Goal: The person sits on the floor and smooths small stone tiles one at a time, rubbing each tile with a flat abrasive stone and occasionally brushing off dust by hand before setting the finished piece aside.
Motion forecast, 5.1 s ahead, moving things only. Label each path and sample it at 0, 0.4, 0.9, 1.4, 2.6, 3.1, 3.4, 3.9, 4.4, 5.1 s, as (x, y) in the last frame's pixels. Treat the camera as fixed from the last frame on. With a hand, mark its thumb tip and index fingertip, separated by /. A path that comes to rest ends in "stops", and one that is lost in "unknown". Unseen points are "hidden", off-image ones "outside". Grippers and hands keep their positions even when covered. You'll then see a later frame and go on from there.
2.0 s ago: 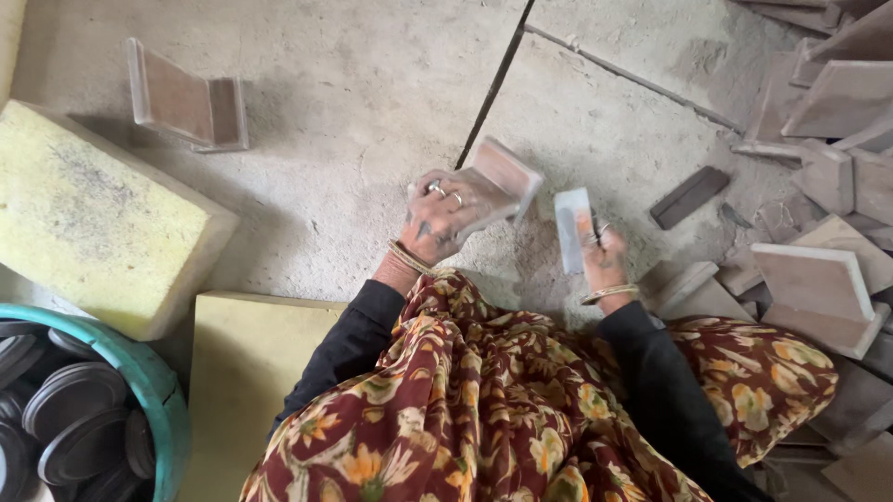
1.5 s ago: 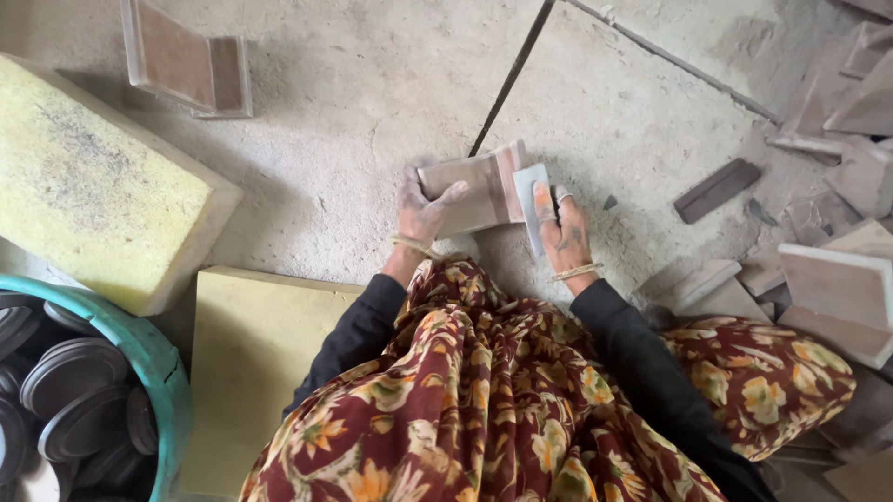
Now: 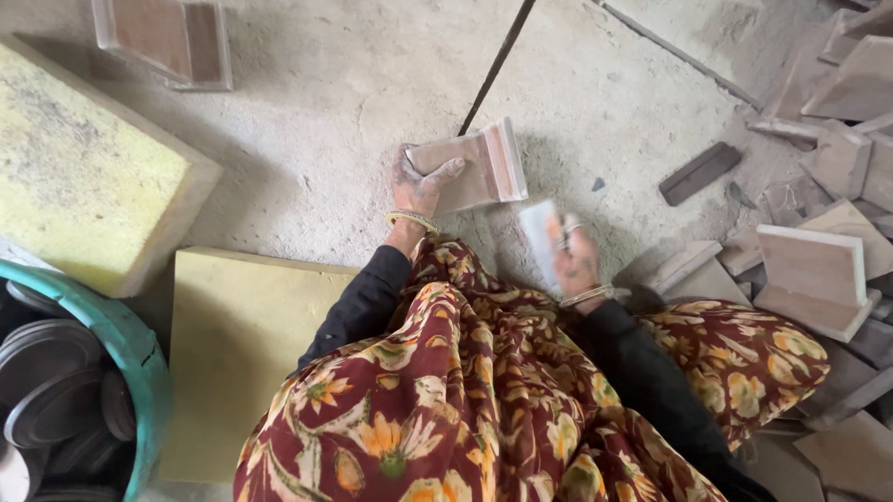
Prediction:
brown angled stone tile stand: (472, 169) (465, 170) (482, 166) (481, 161) (475, 158) (506, 149) (505, 138) stops
flat blue-grey abrasive stone: (543, 240) (506, 159) (527, 173) (522, 134) (507, 129) (524, 200) (519, 204) (512, 212) (506, 222) (520, 213)
left hand: (460, 163)/(428, 149) (461, 162)/(427, 152) (478, 159)/(444, 140) (475, 154)/(440, 136) (471, 149)/(455, 121) (509, 128)/(486, 112) (521, 121)/(494, 110) (521, 125)/(495, 114) (518, 123)/(494, 111) (519, 118)/(495, 106)
right hand: (556, 229)/(558, 235) (513, 150)/(524, 135) (531, 188)/(544, 162) (530, 139)/(540, 110) (524, 132)/(526, 123) (522, 197)/(529, 204) (516, 148)/(527, 154) (506, 244)/(515, 184) (482, 257)/(512, 164) (484, 230)/(506, 139)

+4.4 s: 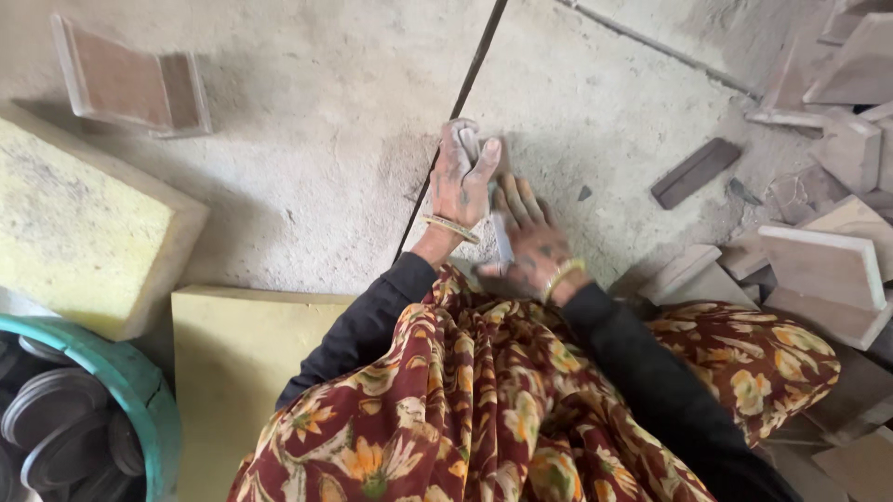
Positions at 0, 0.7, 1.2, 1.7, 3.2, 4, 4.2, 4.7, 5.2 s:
brown angled stone tile stand: (487, 156) (485, 156) (445, 179) (442, 173) (497, 177) (493, 170) (496, 174) (498, 171) (488, 177)
flat blue-grey abrasive stone: (497, 237) (509, 228) (519, 222) (519, 195) (479, 192) (478, 165) (481, 178) (476, 156) (527, 181)
left hand: (494, 141)/(471, 128) (494, 135)/(472, 123) (420, 163)/(401, 156) (456, 216)/(447, 223) (455, 149)/(458, 144) (455, 151)/(455, 141) (457, 156)/(452, 139) (462, 151)/(453, 134) (475, 159)/(455, 143)
right hand: (475, 274)/(498, 177) (477, 245)/(493, 151) (532, 256)/(527, 225) (525, 219)/(528, 196) (498, 241)/(490, 214) (490, 218)/(481, 181) (482, 231)/(469, 188) (500, 203)/(502, 195) (511, 232)/(503, 191)

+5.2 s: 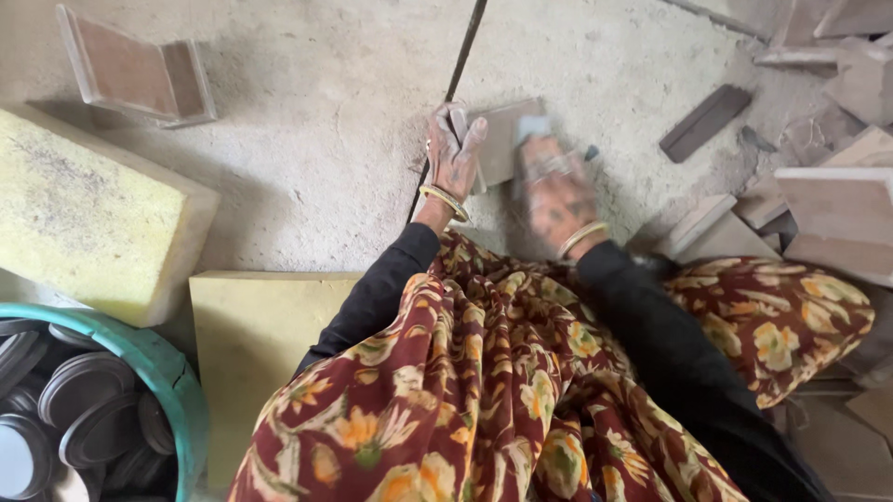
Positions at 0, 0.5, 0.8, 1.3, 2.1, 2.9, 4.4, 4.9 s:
flat blue-grey abrasive stone: (534, 145) (532, 154) (510, 154) (524, 131) (481, 140) (501, 153) (501, 148) (522, 114)
left hand: (480, 125)/(460, 112) (468, 122)/(452, 116) (469, 143)/(458, 118) (469, 138)/(463, 110) (461, 128)/(450, 116) (468, 128)/(449, 103) (457, 128)/(442, 107) (462, 125)/(447, 103)
right hand: (522, 199)/(511, 157) (526, 202)/(522, 173) (528, 194)/(498, 154) (544, 168)/(519, 126) (496, 184)/(473, 150) (510, 194)/(502, 155) (518, 187)/(510, 149) (516, 163)/(500, 120)

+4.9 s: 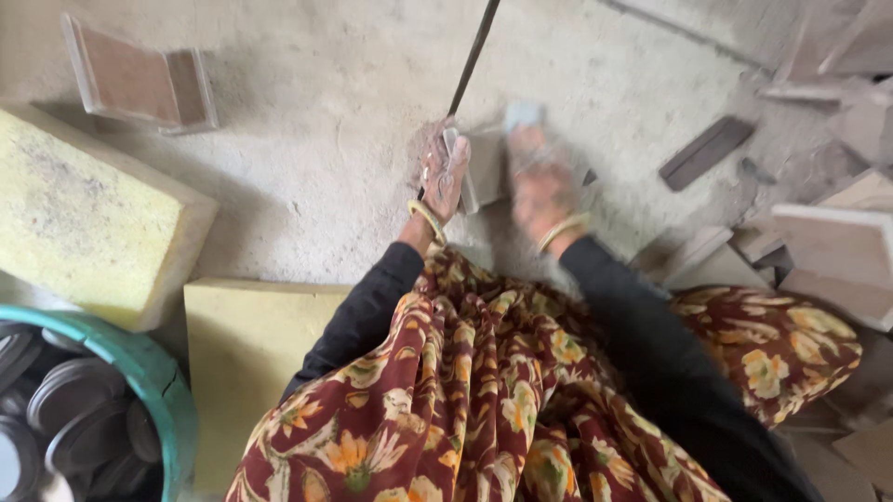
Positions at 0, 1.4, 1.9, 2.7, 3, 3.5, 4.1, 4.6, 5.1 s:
brown angled stone tile stand: (486, 166) (494, 189) (517, 186) (477, 157) (473, 159) (479, 163) (493, 178) (492, 177) (467, 153)
flat blue-grey abrasive stone: (525, 132) (531, 157) (589, 146) (509, 109) (472, 139) (504, 121) (480, 169) (542, 139) (501, 137)
left hand: (464, 141)/(450, 117) (511, 213)/(464, 172) (517, 235)/(471, 165) (488, 203)/(444, 146) (490, 210)/(442, 150) (498, 214)/(441, 154) (490, 212)/(456, 168) (487, 222)/(449, 168) (480, 206)/(422, 136)
right hand: (516, 181)/(502, 138) (529, 191)/(534, 149) (620, 154)/(615, 132) (530, 156)/(507, 110) (523, 166)/(481, 135) (528, 168)/(501, 130) (515, 198)/(494, 173) (562, 196)/(552, 151) (503, 172)/(519, 119)

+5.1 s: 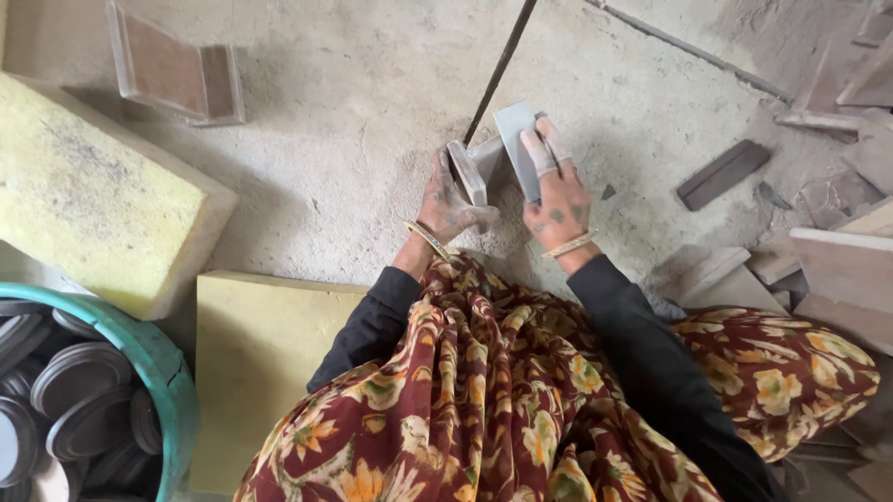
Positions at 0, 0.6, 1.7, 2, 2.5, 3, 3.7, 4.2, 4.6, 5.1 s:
brown angled stone tile stand: (488, 162) (523, 198) (528, 195) (505, 196) (506, 190) (512, 177) (520, 174) (518, 176) (514, 189) (505, 178)
flat blue-grey abrasive stone: (523, 148) (515, 192) (639, 178) (541, 193) (504, 205) (506, 229) (462, 205) (460, 209) (572, 166) (627, 162)
left hand: (499, 215)/(445, 143) (504, 228)/(486, 187) (503, 235)/(489, 190) (497, 238)/(475, 178) (503, 225)/(476, 172) (502, 223)/(475, 168) (481, 219)/(481, 188) (487, 219)/(490, 196) (498, 231)/(477, 181) (496, 230)/(465, 165)
right hand: (524, 182)/(542, 132) (544, 203)/(532, 172) (630, 196)/(633, 168) (547, 225)/(541, 175) (516, 223)/(495, 195) (516, 244)/(493, 211) (491, 244)/(467, 201) (481, 241)/(460, 198) (553, 188)/(562, 147) (626, 182)/(626, 171)

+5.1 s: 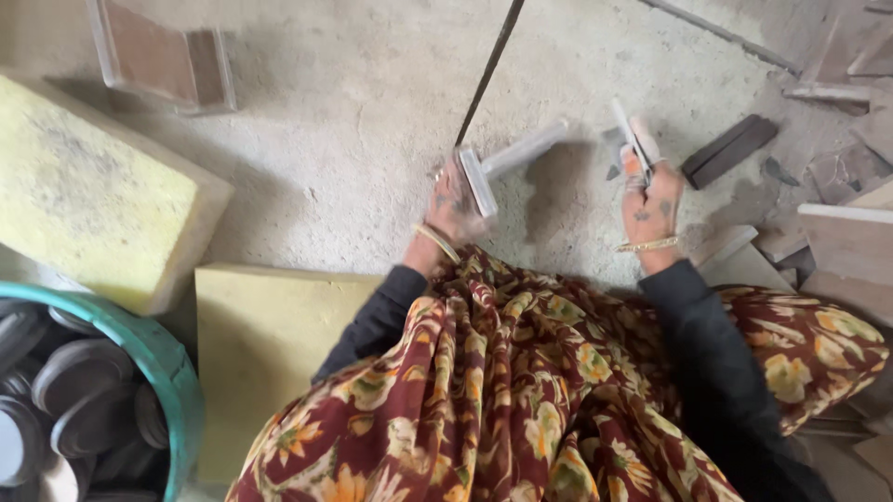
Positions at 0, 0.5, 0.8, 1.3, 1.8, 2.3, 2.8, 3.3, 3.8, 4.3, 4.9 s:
brown angled stone tile stand: (507, 159) (502, 132) (490, 132) (486, 142) (489, 147) (488, 148) (483, 139) (492, 163) (521, 166) (505, 161) (505, 159)
flat blue-grey abrasive stone: (631, 139) (496, 143) (513, 124) (514, 131) (483, 120) (494, 120) (504, 120) (497, 147) (584, 154) (543, 189) hidden
left hand: (498, 213)/(465, 147) (489, 196)/(454, 95) (488, 189)/(450, 101) (491, 204)/(454, 109) (492, 210)/(457, 116) (497, 214)/(452, 117) (490, 199)/(470, 114) (496, 221)/(459, 137) (494, 218)/(484, 161) (496, 233)/(459, 121) (487, 209)/(459, 128)
right hand: (630, 160)/(630, 149) (504, 165)/(493, 135) (531, 164)/(511, 114) (500, 150)/(508, 113) (498, 138)/(488, 113) (506, 135)/(503, 117) (506, 136)/(522, 100) (488, 182)/(518, 127) (592, 141)/(600, 125) (540, 186)/(558, 156) (504, 218)/(497, 141)

